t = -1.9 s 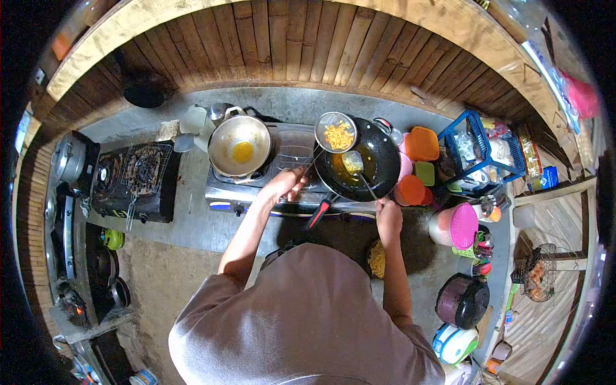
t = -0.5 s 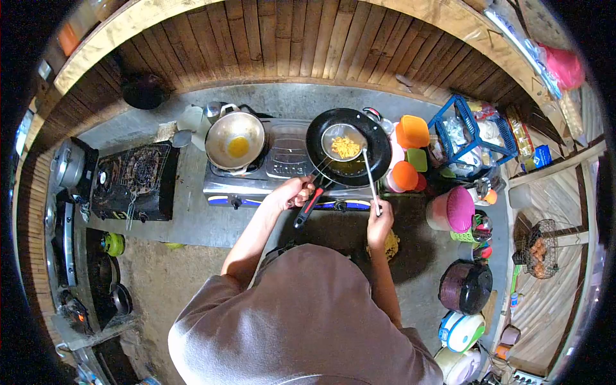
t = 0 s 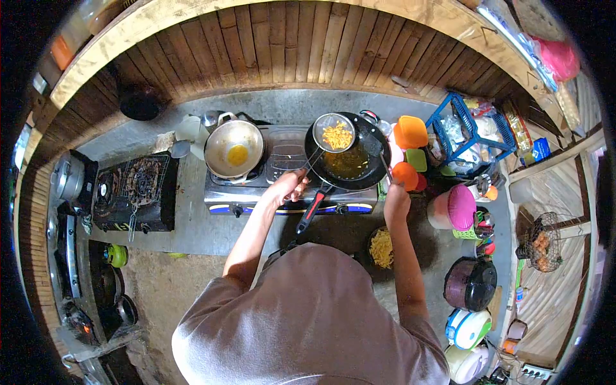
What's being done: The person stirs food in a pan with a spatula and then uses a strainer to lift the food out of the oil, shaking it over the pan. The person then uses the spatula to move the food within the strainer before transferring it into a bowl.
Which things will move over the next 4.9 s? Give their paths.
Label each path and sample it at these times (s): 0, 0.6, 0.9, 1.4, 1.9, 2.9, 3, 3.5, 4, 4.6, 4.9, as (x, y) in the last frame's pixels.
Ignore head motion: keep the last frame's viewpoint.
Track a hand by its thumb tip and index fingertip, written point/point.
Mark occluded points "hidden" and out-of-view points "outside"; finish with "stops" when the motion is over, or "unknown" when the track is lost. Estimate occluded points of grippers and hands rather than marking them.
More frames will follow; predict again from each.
wire mesh strainer: (334, 134) (330, 133) (331, 133) (323, 133) (322, 127) (336, 141) (335, 139) (331, 124) (329, 122) (330, 131) (325, 131)
metal spatula: (383, 160) (374, 167) (387, 144) (377, 146) (369, 160) (387, 124) (395, 130) (379, 158) (354, 165) (375, 157) (382, 150)
right hand: (395, 183)/(396, 183) (393, 187)/(394, 186) (413, 145)/(414, 146) (399, 120)/(404, 119) (399, 143)/(401, 140) (420, 137)/(424, 134) (425, 143)/(430, 142) (410, 153)/(417, 154) (385, 164)/(387, 164) (411, 159)/(419, 159) (410, 167)/(416, 166)

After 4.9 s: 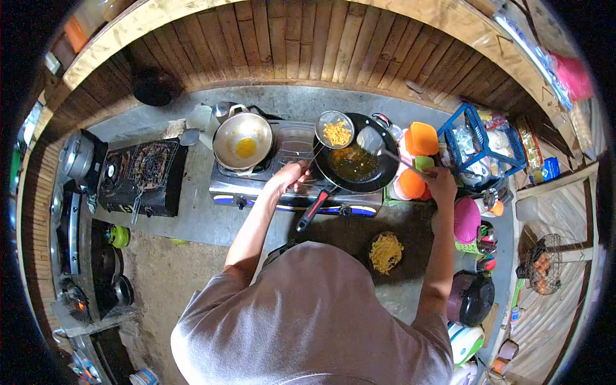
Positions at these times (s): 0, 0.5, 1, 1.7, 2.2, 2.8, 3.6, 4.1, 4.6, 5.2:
wire mesh strainer: (334, 131) (351, 145) (350, 128) (344, 119) (350, 132) (349, 122) (349, 116) (336, 117) (339, 129) (349, 143)
metal spatula: (390, 155) (391, 148) (392, 174) (362, 176) (383, 140) (388, 173) (370, 164) (366, 156) (394, 151) (389, 158)
left hand: (304, 160)/(307, 172) (317, 169)/(316, 181) (310, 157)/(311, 170) (305, 150)/(305, 161) (314, 161)/(313, 171) (311, 151)/(311, 161) (306, 144)/(306, 157) (296, 149)/(297, 162) (306, 158)/(306, 172) (314, 169)/(314, 180)
right hand: (417, 174)/(423, 174) (414, 178)/(417, 175) (417, 182)/(422, 183) (390, 188)/(395, 186) (412, 167)/(415, 165) (413, 180)/(418, 183) (391, 174)/(396, 174) (387, 169)/(392, 169) (420, 166)/(427, 170) (410, 187)/(414, 184)

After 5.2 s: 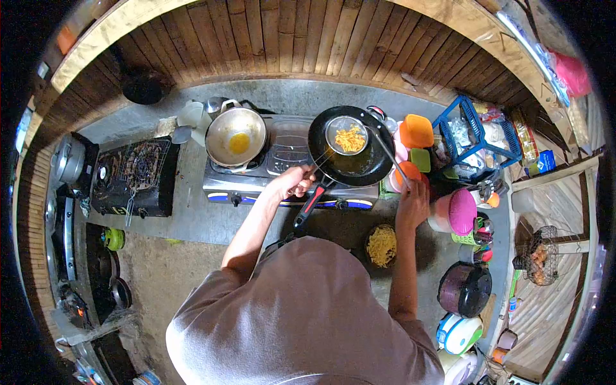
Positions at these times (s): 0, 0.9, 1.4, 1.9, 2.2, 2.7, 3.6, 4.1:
wire mesh strainer: (346, 137) (348, 132) (342, 129) (347, 128) (361, 120) (361, 118) (349, 135) (352, 131)
metal spatula: (387, 151) (374, 155) (378, 155) (378, 149) (383, 149) (408, 161) (374, 172) (376, 165)
left hand: (310, 164)/(311, 175) (319, 169)/(317, 184) (317, 171)/(319, 184) (322, 170)/(323, 182) (327, 163)/(327, 174) (322, 163)/(325, 173) (320, 167)/(319, 179) (321, 168)/(320, 179)
right hand: (408, 180)/(412, 178) (387, 187)/(389, 187) (389, 190)/(391, 185) (385, 191)/(389, 186) (380, 192)/(381, 188) (402, 196)/(408, 189) (379, 198)/(383, 195) (372, 206)/(376, 206)

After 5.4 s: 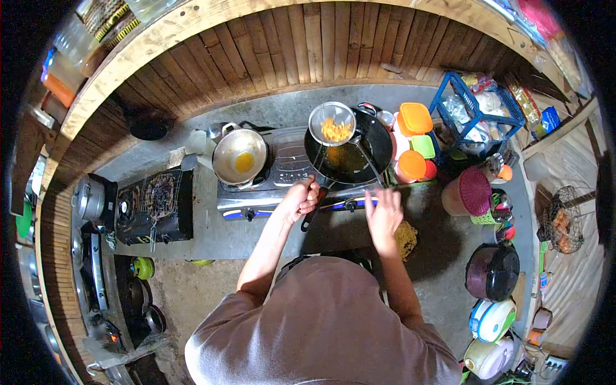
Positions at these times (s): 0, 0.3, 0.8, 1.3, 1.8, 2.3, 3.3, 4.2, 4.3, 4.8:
wire mesh strainer: (332, 125) (336, 100) (331, 110) (345, 135) (331, 129) (335, 124) (340, 136) (343, 121) (340, 137) (340, 131)
metal spatula: (367, 158) (368, 161) (389, 165) (362, 159) (372, 170) (377, 155) (364, 158) (360, 148) (355, 161) (357, 157)
left hand: (311, 173)/(312, 185) (311, 165)/(312, 180) (311, 165)/(314, 178) (324, 180)/(326, 195) (315, 174)/(317, 187) (316, 172)/(315, 186) (321, 175)/(321, 186) (322, 169)/(323, 184) (322, 177)/(323, 190) (323, 171)/(325, 185)
right hand: (369, 191)/(377, 191) (374, 188)/(385, 187) (397, 187)/(395, 190) (376, 193)/(381, 184) (388, 208)/(391, 206) (399, 201)/(396, 203) (375, 189)/(373, 188) (380, 190)/(381, 178) (375, 194)/(376, 189) (377, 187)/(377, 180)

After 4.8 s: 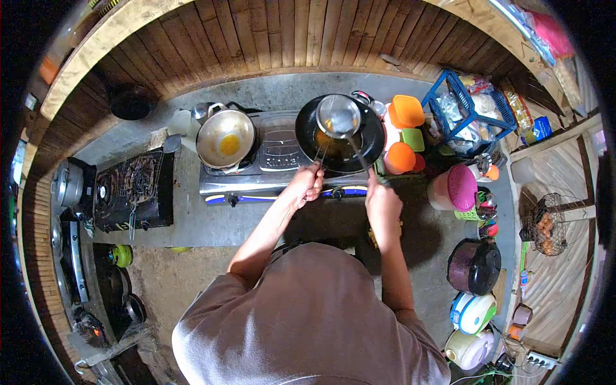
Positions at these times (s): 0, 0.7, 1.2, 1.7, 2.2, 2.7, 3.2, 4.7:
wire mesh strainer: (338, 117) (346, 103) (339, 118) (344, 108) (344, 105) (342, 113) (333, 124) (343, 89)
metal spatula: (354, 145) (364, 132) (356, 145) (362, 138) (364, 135) (361, 141) (352, 150) (368, 119)
left hand: (317, 158)/(319, 173) (319, 153)/(321, 169) (318, 161)/(320, 175) (323, 156)/(326, 172) (323, 155)/(326, 172) (323, 161)/(326, 176) (320, 163)/(322, 177) (317, 145)/(318, 161)
right hand: (372, 178)/(373, 170) (383, 173)/(383, 163) (375, 178)/(375, 173) (381, 172)/(382, 169) (383, 170)/(385, 172) (377, 173)/(379, 186) (369, 176)/(373, 190) (388, 161)/(392, 151)

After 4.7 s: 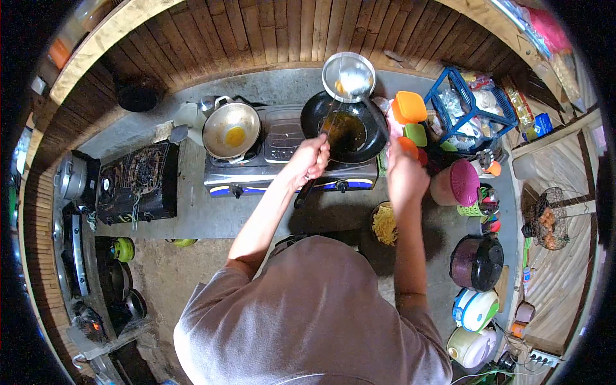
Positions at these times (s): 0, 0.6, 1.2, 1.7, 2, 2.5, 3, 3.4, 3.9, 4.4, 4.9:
wire mesh strainer: (347, 79) (344, 105) (345, 88) (349, 74) (346, 90) (341, 105) (338, 114) (348, 93) (356, 82) (349, 88) (346, 111)
metal spatula: (372, 108) (364, 124) (360, 115) (365, 106) (365, 118) (355, 131) (353, 138) (363, 123) (373, 117) (380, 111) (365, 136)
left hand: (323, 133)/(323, 148) (321, 150)/(321, 163) (321, 139)/(320, 154) (319, 131)/(318, 149) (318, 140)/(316, 155) (319, 150)/(318, 162) (321, 155)/(320, 168) (323, 145)/(322, 162) (330, 140)/(328, 158) (327, 144)/(327, 160) (327, 157)/(326, 172)
right hand: (392, 147)/(395, 139) (388, 152)/(388, 146) (383, 152)/(385, 148) (392, 148)/(393, 137) (389, 152)/(389, 152) (379, 155)/(383, 166) (374, 161)/(377, 170) (387, 168)/(385, 153) (394, 160)/(395, 147) (400, 150)/(402, 139) (385, 166)/(386, 165)

